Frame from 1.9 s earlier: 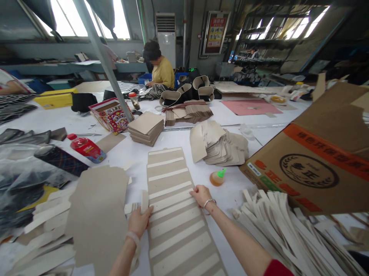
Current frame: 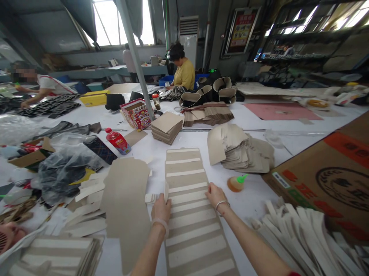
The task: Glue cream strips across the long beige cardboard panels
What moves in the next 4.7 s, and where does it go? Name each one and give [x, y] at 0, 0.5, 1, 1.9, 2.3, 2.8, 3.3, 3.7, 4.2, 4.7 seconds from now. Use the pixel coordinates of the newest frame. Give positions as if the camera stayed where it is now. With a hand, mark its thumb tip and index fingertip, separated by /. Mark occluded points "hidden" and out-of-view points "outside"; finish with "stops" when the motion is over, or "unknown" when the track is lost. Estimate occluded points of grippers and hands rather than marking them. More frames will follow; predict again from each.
bunch of cream strips: [166, 193] [167, 194] [175, 205] [162, 183] [165, 176] stops
cream strip: [189, 196] [188, 197] [187, 188] stops
left hand: [168, 199]/[166, 200] [172, 199]/[168, 200] [180, 216]/[183, 209] [169, 188]/[165, 194] [169, 180]/[167, 184] [169, 180]/[167, 186] [169, 180]/[167, 186] stops
right hand: [208, 194]/[208, 193] [206, 193]/[207, 193] [175, 209]/[177, 195] [205, 182]/[209, 186] [204, 177]/[206, 180] stops

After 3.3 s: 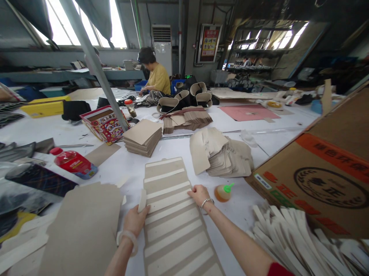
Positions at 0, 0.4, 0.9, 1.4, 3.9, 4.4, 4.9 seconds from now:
bunch of cream strips: [142, 202] [143, 202] [143, 202] [143, 202] hidden [171, 232] hidden

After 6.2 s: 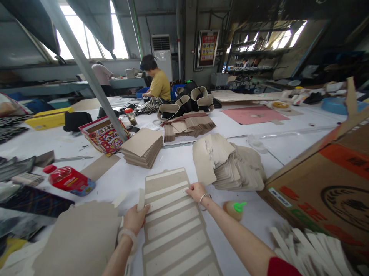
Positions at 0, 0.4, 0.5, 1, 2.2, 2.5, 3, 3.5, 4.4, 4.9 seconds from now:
bunch of cream strips: [141, 201] [140, 201] [140, 201] [140, 202] [140, 201] [141, 201] [140, 201] [141, 200] [156, 200] [160, 224]
cream strip: [168, 199] [168, 198] [168, 198] [168, 200] [168, 199] [169, 199] [169, 199] [168, 199] [166, 189] [166, 189]
left hand: [148, 205]/[146, 214] [147, 204]/[145, 213] [147, 204]/[145, 213] [148, 205]/[145, 215] [147, 205]/[145, 212] [147, 204]/[145, 210] [147, 203]/[143, 209] [148, 204]/[145, 207] [159, 204]/[162, 204] [166, 212]/[172, 221]
right hand: [187, 191]/[190, 194] [187, 191]/[190, 194] [187, 191]/[190, 194] [188, 192]/[191, 195] [187, 191]/[191, 196] [187, 191]/[191, 196] [187, 191]/[191, 196] [188, 191]/[190, 192] [168, 196]/[169, 182] [168, 207]/[167, 205]

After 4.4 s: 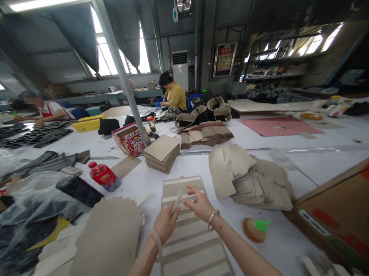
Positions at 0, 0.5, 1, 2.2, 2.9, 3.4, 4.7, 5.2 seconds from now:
bunch of cream strips: [176, 204] [180, 227] [170, 218] hidden [160, 186] hidden hidden [159, 187]
cream strip: hidden hidden [186, 213] [182, 188] stops
left hand: [178, 208]/[180, 209] [186, 216]/[190, 226] [175, 225]/[174, 226] unknown
right hand: [187, 201]/[188, 188] [187, 211]/[186, 210] [197, 202]/[200, 204] [200, 186]/[203, 189] stops

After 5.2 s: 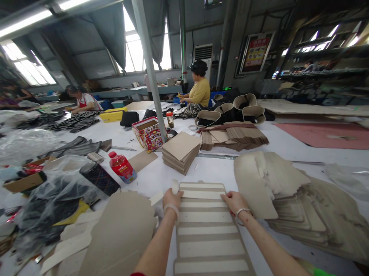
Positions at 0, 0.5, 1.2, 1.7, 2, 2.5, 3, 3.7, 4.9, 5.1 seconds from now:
bunch of cream strips: [175, 188] [176, 188] [176, 186] [177, 184] [179, 183] [180, 185] [181, 184] [181, 184] [183, 187] [183, 187]
left hand: [181, 192]/[176, 194] [182, 192]/[176, 193] [182, 192]/[177, 194] [182, 191]/[179, 191] [183, 189]/[180, 190] [181, 191]/[179, 191] [182, 191]/[179, 191] [182, 193]/[180, 192] [183, 193]/[184, 190] [186, 192]/[183, 190]

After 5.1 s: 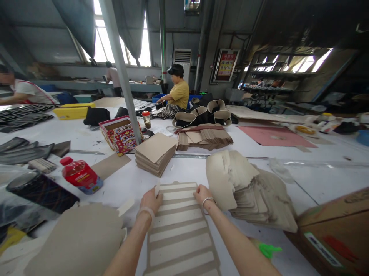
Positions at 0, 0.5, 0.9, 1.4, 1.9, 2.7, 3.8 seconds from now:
bunch of cream strips: [157, 191] [156, 191] [156, 189] [156, 190] [156, 191] outside hidden
cream strip: [178, 195] [177, 196] [176, 196] [177, 195] [173, 197] [177, 204] [177, 204]
left hand: [160, 195]/[157, 193] [161, 195]/[156, 193] [161, 196]/[156, 193] [160, 196]/[156, 193] [159, 195]/[157, 191] outside unknown

